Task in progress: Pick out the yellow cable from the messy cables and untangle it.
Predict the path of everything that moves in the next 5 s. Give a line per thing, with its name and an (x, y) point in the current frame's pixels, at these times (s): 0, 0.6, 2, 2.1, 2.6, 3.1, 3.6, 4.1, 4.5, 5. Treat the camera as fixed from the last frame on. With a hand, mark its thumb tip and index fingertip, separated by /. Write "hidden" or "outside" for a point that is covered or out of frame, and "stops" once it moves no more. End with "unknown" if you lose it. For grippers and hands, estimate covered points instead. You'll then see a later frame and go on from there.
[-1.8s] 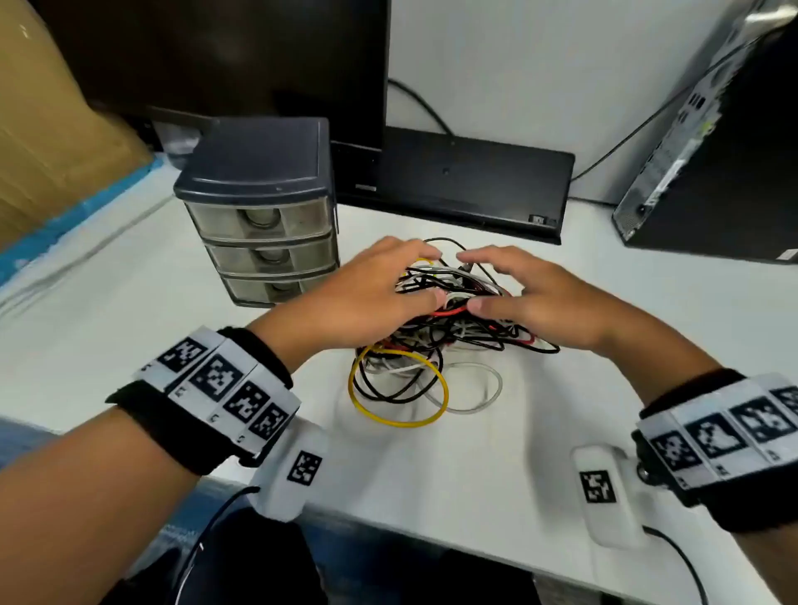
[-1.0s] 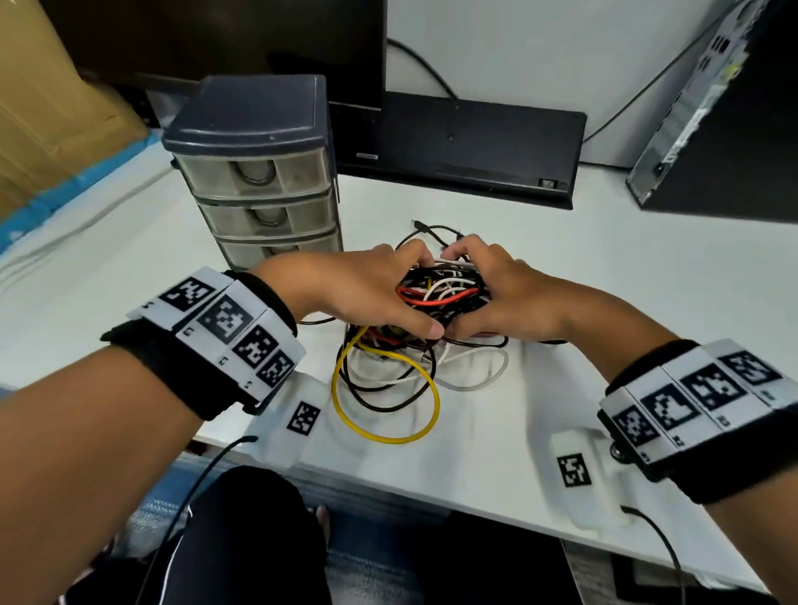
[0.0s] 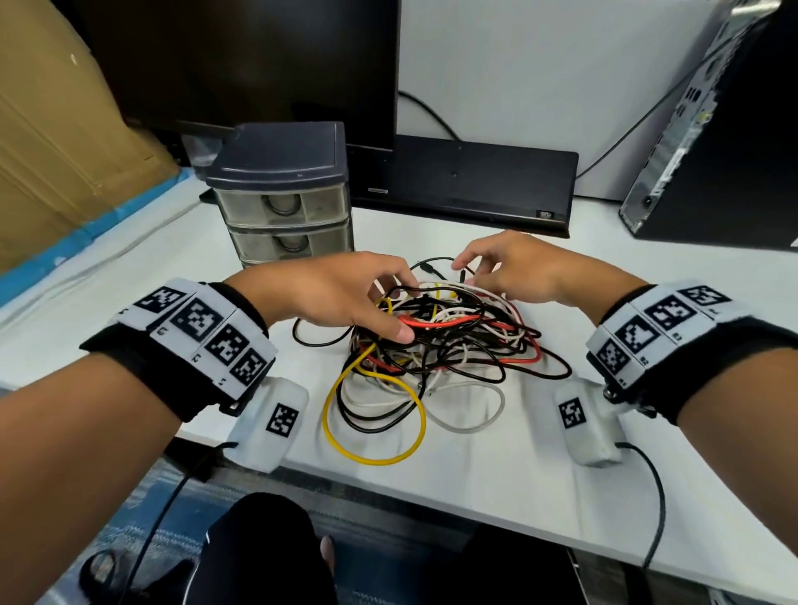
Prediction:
yellow cable: (358, 371) (358, 371) (358, 371) (358, 371) (360, 366) (346, 367) (343, 391) (381, 171) (477, 136) (515, 215)
tangled pile of black, red and white cables: (446, 337) (447, 333) (446, 332) (446, 333) (450, 332) (443, 334) (429, 364) (447, 329) stops
left hand: (413, 335)/(420, 297) (415, 356)/(417, 294) (398, 355)/(397, 298) (398, 356)/(397, 302) (412, 353)/(411, 290) (381, 335)/(406, 265) (381, 343)/(397, 285) (398, 304)/(402, 331) (397, 304)/(404, 334) (363, 339)/(365, 330)
right hand: (468, 280)/(456, 278) (454, 276)/(437, 270) (460, 286)/(470, 297) (458, 293)/(474, 298) (450, 291)/(462, 301) (442, 297)/(439, 297) (351, 375)/(401, 370) (402, 182)/(403, 188) (480, 24)/(472, 41) (502, 127)/(530, 144)

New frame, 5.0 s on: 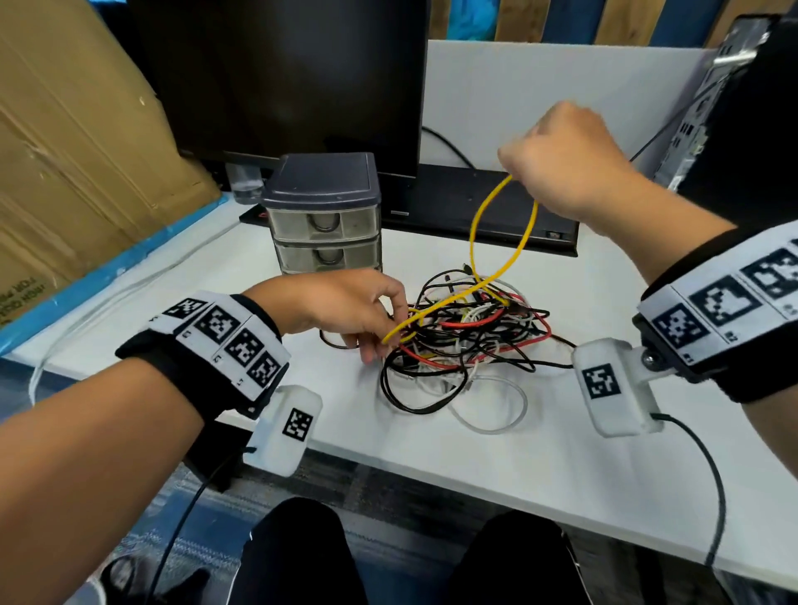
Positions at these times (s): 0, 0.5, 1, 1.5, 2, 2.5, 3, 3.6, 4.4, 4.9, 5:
yellow cable: (530, 225) (427, 408) (440, 357) (436, 334) (414, 224) (424, 190) (452, 195) (501, 113) (466, 171) (511, 177) (518, 193)
tangled pile of black, red and white cables: (468, 332) (449, 340) (448, 343) (450, 338) (450, 339) (445, 323) (446, 325) stops
left hand: (394, 338)/(396, 331) (413, 319)/(432, 319) (402, 258)/(410, 265) (401, 249)/(390, 267) (369, 173)/(376, 196) (411, 218)/(364, 165) (442, 271)/(436, 288) (442, 276)/(429, 292) (445, 278)/(433, 279) (385, 267)/(402, 276) (373, 266)/(391, 271)
right hand: (516, 159)/(540, 172) (397, 246)/(404, 256) (412, 297)/(433, 309) (422, 294)/(439, 313) (423, 311)/(449, 320) (420, 219)/(439, 238) (442, 156)/(459, 185) (493, 96)/(482, 145) (456, 171)/(447, 201) (536, 90)/(511, 106) (533, 101)/(513, 95)

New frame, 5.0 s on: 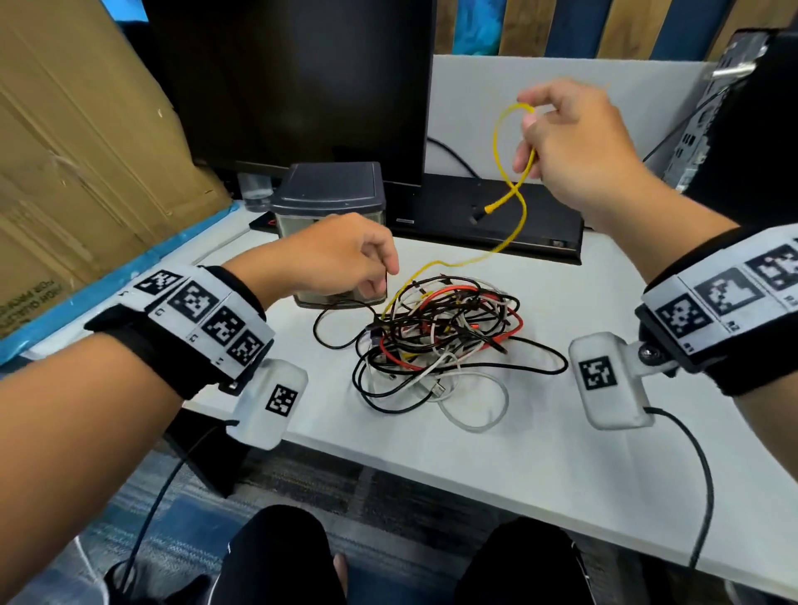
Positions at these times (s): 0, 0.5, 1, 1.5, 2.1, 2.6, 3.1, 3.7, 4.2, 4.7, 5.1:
yellow cable: (519, 200) (425, 284) (425, 284) (425, 284) (472, 283) (446, 259) (475, 251) (483, 250) (506, 347) (463, 257) (456, 161)
left hand: (377, 270)/(395, 275) (382, 345)/(366, 324) (388, 298)/(378, 288) (386, 280)/(401, 287) (404, 303)/(415, 289) (418, 256)/(413, 269) (419, 245)/(406, 268) (418, 250)/(401, 271) (407, 318)/(415, 307) (415, 270)/(402, 286) (418, 199)/(419, 230)
right hand: (532, 112)/(513, 106) (440, 256)/(416, 235) (418, 303)/(420, 318) (463, 226)/(441, 237) (433, 279)/(441, 285) (425, 225)/(424, 233) (465, 143)/(470, 165) (454, 132)/(460, 146) (420, 286)/(415, 281) (414, 223)/(412, 227) (444, 218)/(443, 224)

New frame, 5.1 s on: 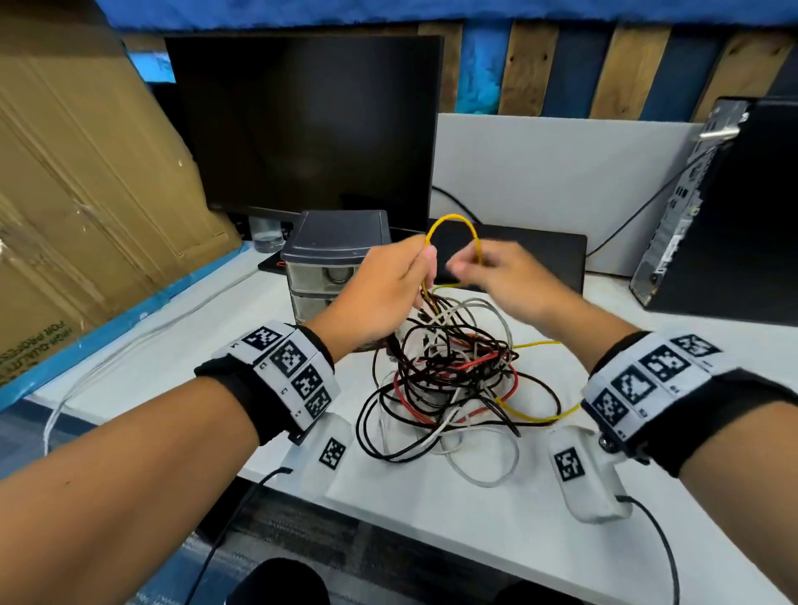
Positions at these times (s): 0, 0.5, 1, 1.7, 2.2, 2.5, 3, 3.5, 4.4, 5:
yellow cable: (461, 221) (465, 190) (434, 158) (379, 142) (410, 200) (392, 192) (404, 169) (455, 155) (421, 223) (518, 220)
left hand: (424, 251)/(425, 280) (409, 168)/(422, 190) (434, 181)/(436, 201) (420, 196)/(428, 215) (403, 181)/(427, 189) (390, 177)/(416, 179) (364, 177)/(389, 172) (336, 218)/(342, 218) (390, 191)/(408, 153) (389, 192)/(400, 193)
right hand: (450, 268)/(449, 274) (403, 279)/(403, 285) (430, 199)/(444, 223) (377, 112)/(361, 119) (398, 164)/(416, 134) (423, 201)/(423, 234) (523, 130)/(498, 138) (606, 180)/(588, 170) (407, 241)/(386, 247) (564, 227)/(560, 230)

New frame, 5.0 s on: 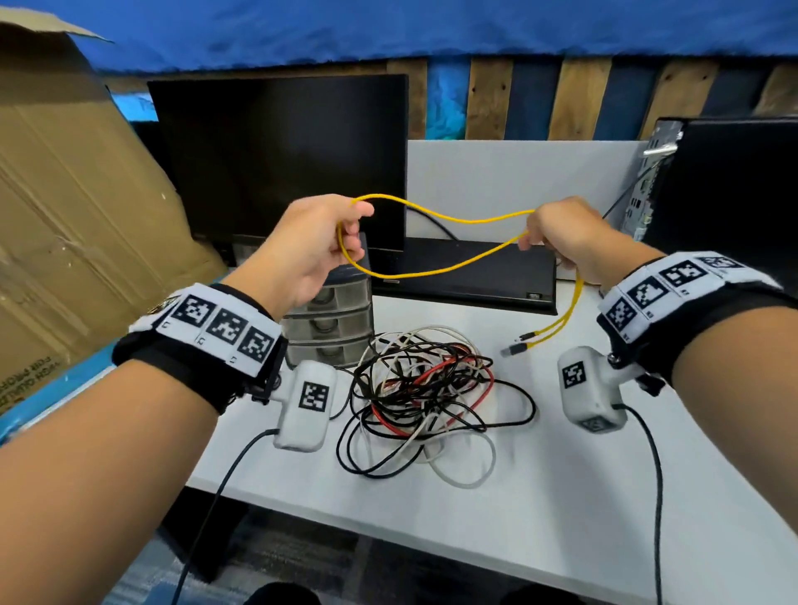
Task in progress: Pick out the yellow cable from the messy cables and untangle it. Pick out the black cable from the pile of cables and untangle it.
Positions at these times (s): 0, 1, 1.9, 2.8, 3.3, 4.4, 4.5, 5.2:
yellow cable: (480, 237) (489, 329) (518, 317) (534, 295) stops
tangled pile of black, red and white cables: (421, 389) (426, 396) (423, 396) (414, 406) (423, 401) (431, 402) (432, 402) (434, 394)
left hand: (363, 217)/(372, 218) (431, 372)/(433, 360) (406, 373)/(426, 362) (424, 378)/(422, 368) (438, 368)/(438, 349) (424, 388)/(435, 376) (423, 389)/(435, 377) (424, 334)/(427, 354)
right hand: (525, 241)/(524, 244) (509, 352)/(486, 334) (529, 328)/(533, 328) (442, 368)/(428, 360) (473, 339)/(450, 352) (478, 356)/(465, 363) (474, 364)/(465, 368) (448, 332)/(460, 338)

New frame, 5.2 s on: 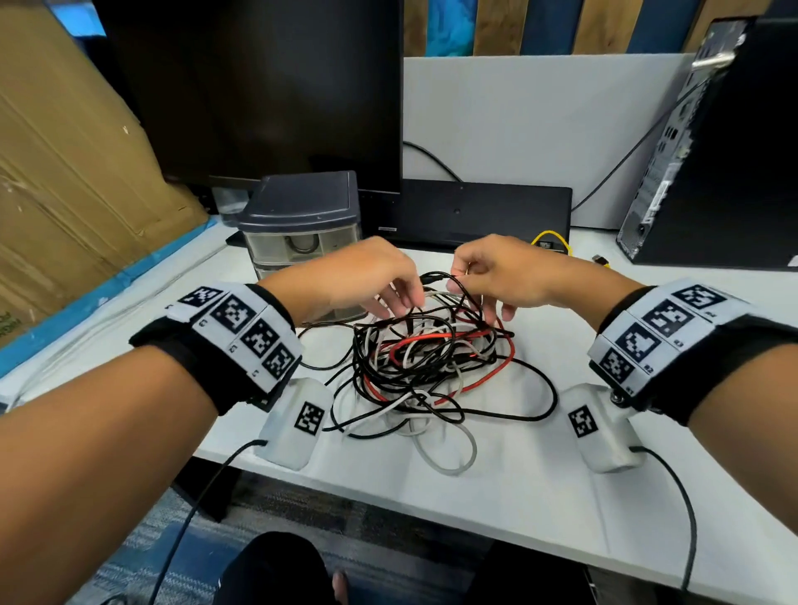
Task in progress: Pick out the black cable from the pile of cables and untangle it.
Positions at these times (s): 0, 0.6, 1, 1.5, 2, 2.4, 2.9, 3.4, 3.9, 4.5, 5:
tangled pile of black, red and white cables: (430, 353) (431, 350) (429, 355) (432, 357) (429, 357) (426, 356) (423, 353) (421, 350) (422, 342) (421, 349) (413, 351)
black cable: hidden hidden (324, 391) (323, 393) (325, 385) (321, 385) (319, 383) (319, 333) (287, 314) (276, 350) (291, 361)
left hand: (419, 286)/(423, 308) (420, 282)/(447, 274) (369, 325)/(369, 332) (366, 350)/(351, 363) (362, 381)/(366, 357) (347, 380)/(365, 355) (339, 379)/(359, 351) (325, 277)/(345, 247) (310, 221)/(338, 208) (294, 263)/(318, 258) (314, 279)/(338, 275)
right hand: (448, 284)/(462, 290) (451, 278)/(470, 306) (472, 303)/(465, 317) (461, 310)/(469, 315) (464, 303)/(464, 315) (452, 311)/(442, 306) (449, 308)/(432, 309) (378, 324)/(386, 322) (388, 294)/(355, 277) (475, 332)/(470, 349) (470, 349)/(455, 355)

